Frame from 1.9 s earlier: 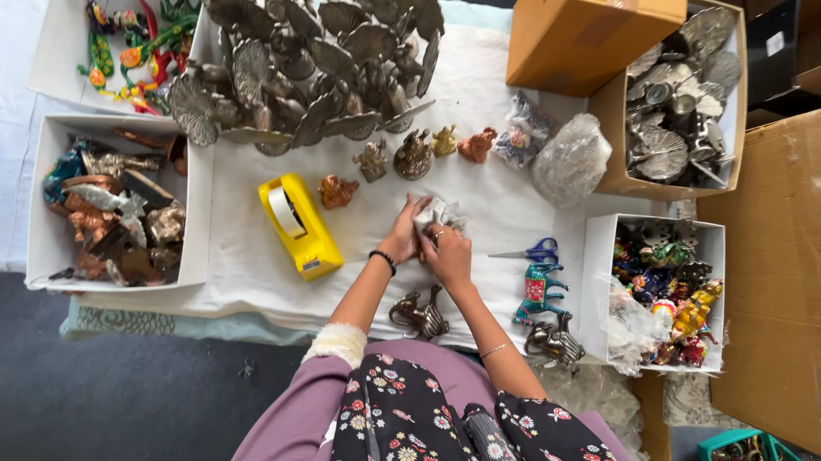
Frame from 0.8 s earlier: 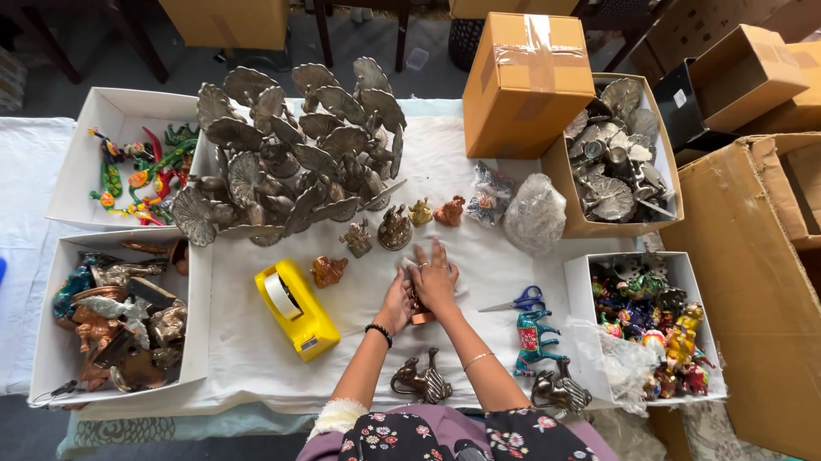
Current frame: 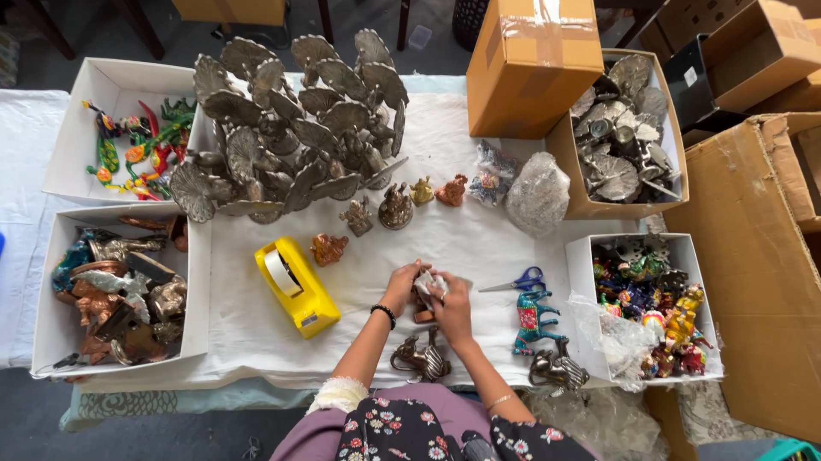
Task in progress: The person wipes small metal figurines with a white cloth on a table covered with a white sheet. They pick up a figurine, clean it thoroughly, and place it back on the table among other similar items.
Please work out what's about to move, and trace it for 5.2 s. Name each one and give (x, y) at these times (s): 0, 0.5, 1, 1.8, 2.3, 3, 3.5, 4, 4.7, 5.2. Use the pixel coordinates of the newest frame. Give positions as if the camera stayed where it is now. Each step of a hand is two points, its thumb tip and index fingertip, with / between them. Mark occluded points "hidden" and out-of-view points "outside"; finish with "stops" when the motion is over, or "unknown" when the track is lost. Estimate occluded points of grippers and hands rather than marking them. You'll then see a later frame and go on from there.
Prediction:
white wiping cloth: (432, 284) (424, 289) (421, 272) (431, 262) (427, 271) (435, 266) (426, 271) (425, 275) (413, 268) (379, 282)
small dark copper figurine on a base: (421, 305) (422, 304) (422, 303) (425, 300) (424, 293) (424, 284) hidden hidden hidden (395, 260)
left hand: (418, 260)/(431, 267) (416, 259)/(427, 267) (401, 254)/(419, 262) (430, 269)/(414, 250) (419, 298)/(419, 301) (424, 305)/(420, 305) (429, 308)/(429, 309) (428, 306)/(427, 308) (416, 293)/(407, 267) (375, 267)/(402, 262)
right hand: (429, 295)/(427, 282) (423, 293)/(432, 286) (420, 279)/(432, 270) (427, 262)/(440, 272) (419, 277)/(444, 266) (424, 262)/(442, 276) (417, 273)/(442, 279) (416, 287)/(437, 273) (414, 263)/(416, 261) (387, 296)/(382, 269)

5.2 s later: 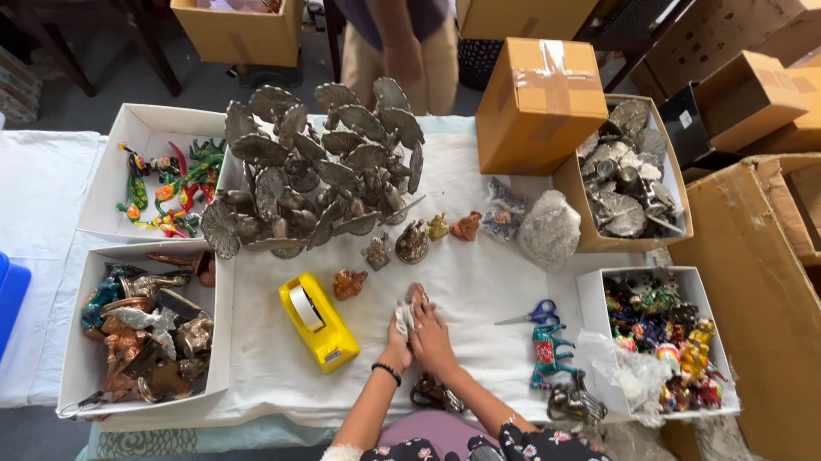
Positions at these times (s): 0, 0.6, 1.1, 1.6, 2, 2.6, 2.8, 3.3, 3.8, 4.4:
white wiping cloth: (404, 318) (401, 312) (407, 312) (405, 311) (405, 318) (441, 317) (458, 308) (432, 313) stops
small dark copper figurine on a base: (417, 296) (413, 300) (415, 304) (412, 333) hidden hidden hidden (424, 328) stops
left hand: (398, 302)/(424, 298) (405, 310)/(419, 308) (402, 312)/(419, 313) (393, 309)/(419, 322) (391, 314)/(415, 320) (417, 323)/(423, 307) (440, 320)/(435, 296) (428, 342)/(409, 301) stops
right hand: (412, 332)/(407, 305) (415, 324)/(402, 312) (417, 315)/(412, 308) (414, 305)/(413, 302) (411, 320)/(407, 312) (450, 324)/(448, 314) (467, 310)/(470, 302) (434, 329)/(426, 316) (429, 327)/(424, 313) (443, 315)/(442, 302)

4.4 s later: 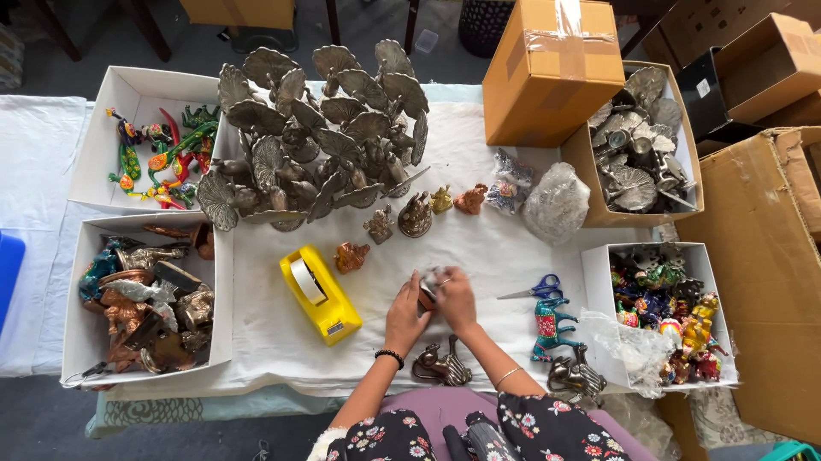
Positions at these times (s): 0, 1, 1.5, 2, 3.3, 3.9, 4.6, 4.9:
white wiping cloth: (432, 280) (434, 280) (432, 284) (437, 286) (448, 269) (429, 288) (432, 279) (442, 305)
right hand: (443, 284)/(441, 272) (437, 291)/(426, 279) (430, 295)/(424, 284) (434, 297)/(423, 285) (446, 281)/(444, 268) (439, 287)/(434, 277) (432, 292)/(427, 284) (446, 307)/(448, 301)

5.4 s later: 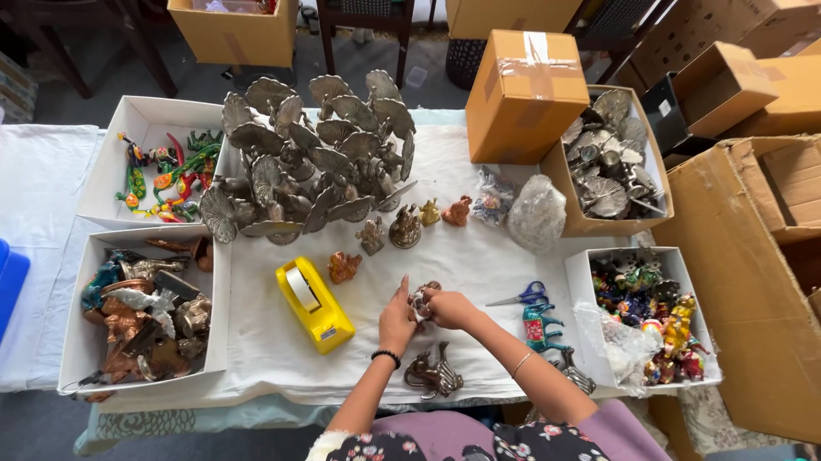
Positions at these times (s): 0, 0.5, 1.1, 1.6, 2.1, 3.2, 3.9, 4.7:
white wiping cloth: (421, 305) (424, 293) (422, 292) (418, 293) (420, 289) (429, 272) (407, 286) (395, 296)
small dark copper figurine on a base: (422, 297) hidden hidden hidden hidden (408, 291) (395, 293) (395, 291)
left hand: (408, 314)/(404, 273) (411, 319)/(408, 274) (408, 315)/(408, 271) (408, 316)/(404, 290) (417, 309)/(407, 276) (399, 279)/(408, 284) (400, 286)/(403, 280) (392, 283)/(401, 288)
right hand: (428, 309)/(428, 310) (427, 300)/(419, 291) (424, 300)/(421, 293) (415, 303)/(411, 293) (421, 299)/(414, 285) (436, 277)/(436, 273) (410, 285)/(418, 286) (398, 319)/(405, 297)

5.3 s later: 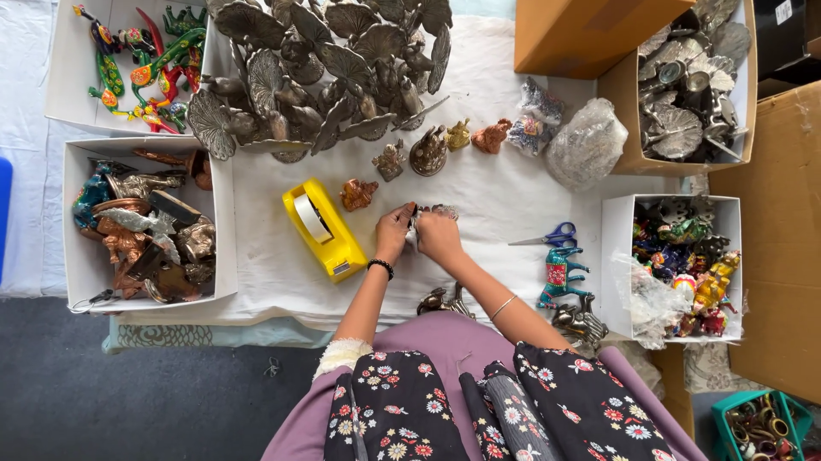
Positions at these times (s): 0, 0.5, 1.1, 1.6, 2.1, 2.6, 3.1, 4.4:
white wiping cloth: (418, 228) (449, 200) (405, 235) (408, 237) (476, 215) (458, 198) (466, 191) (464, 199)
small dark copper figurine on a base: (414, 216) (418, 218) (426, 223) (432, 228) (430, 224) (429, 235) (447, 220) (334, 167)
left hand: (413, 204)/(415, 208) (405, 200)/(408, 205) (411, 208)/(416, 215) (410, 210)/(415, 222) (426, 251)/(431, 238) (418, 263)/(425, 260) (442, 248)/(444, 247) (307, 146)/(308, 138)
right hand: (424, 236)/(427, 236) (440, 204)/(444, 204) (416, 252)/(419, 230) (413, 247)/(418, 246) (469, 231)/(471, 229) (467, 211)/(464, 204) (477, 205)/(460, 197) (474, 204)/(460, 205)

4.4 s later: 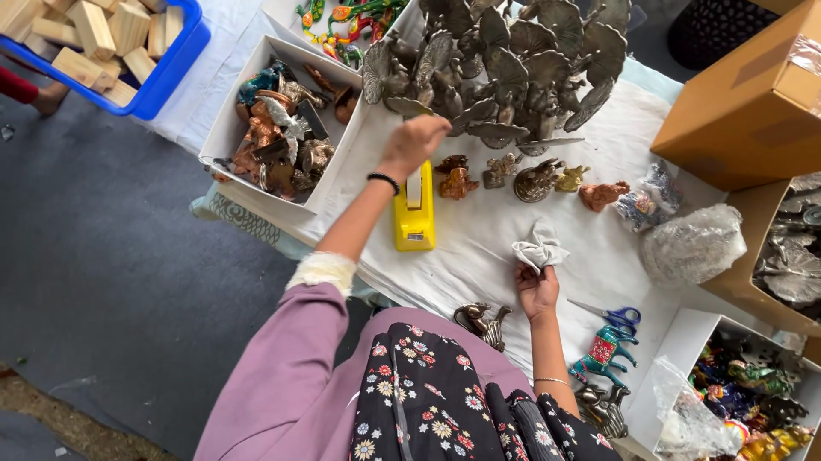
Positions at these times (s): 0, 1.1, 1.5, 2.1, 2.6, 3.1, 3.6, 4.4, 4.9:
white wiping cloth: (540, 248) (542, 243) (544, 240) (558, 241) (560, 231) (555, 236) (550, 235) (546, 230) (541, 238)
teal painted animal figurine: (260, 85) (260, 85) (260, 85) (260, 85) (260, 85) (260, 85) (260, 85) (278, 84) (258, 79)
silver bird figurine: (290, 127) (315, 116) (321, 113) stops
left hand: (444, 131)/(448, 126) (337, 140)/(332, 128) (281, 120)/(252, 111) (298, 133)/(275, 146) (268, 166)/(270, 124) (284, 179)/(269, 173) (273, 115)/(264, 107) (266, 103)/(282, 75) (253, 112)/(249, 82)
right hand: (547, 258)/(533, 252) (548, 252)/(535, 246) (550, 248)/(537, 244) (566, 246)/(550, 241) (568, 232)/(555, 235) (564, 239)/(552, 239) (557, 239)/(545, 241) (553, 234)/(541, 235) (550, 243)/(537, 245)

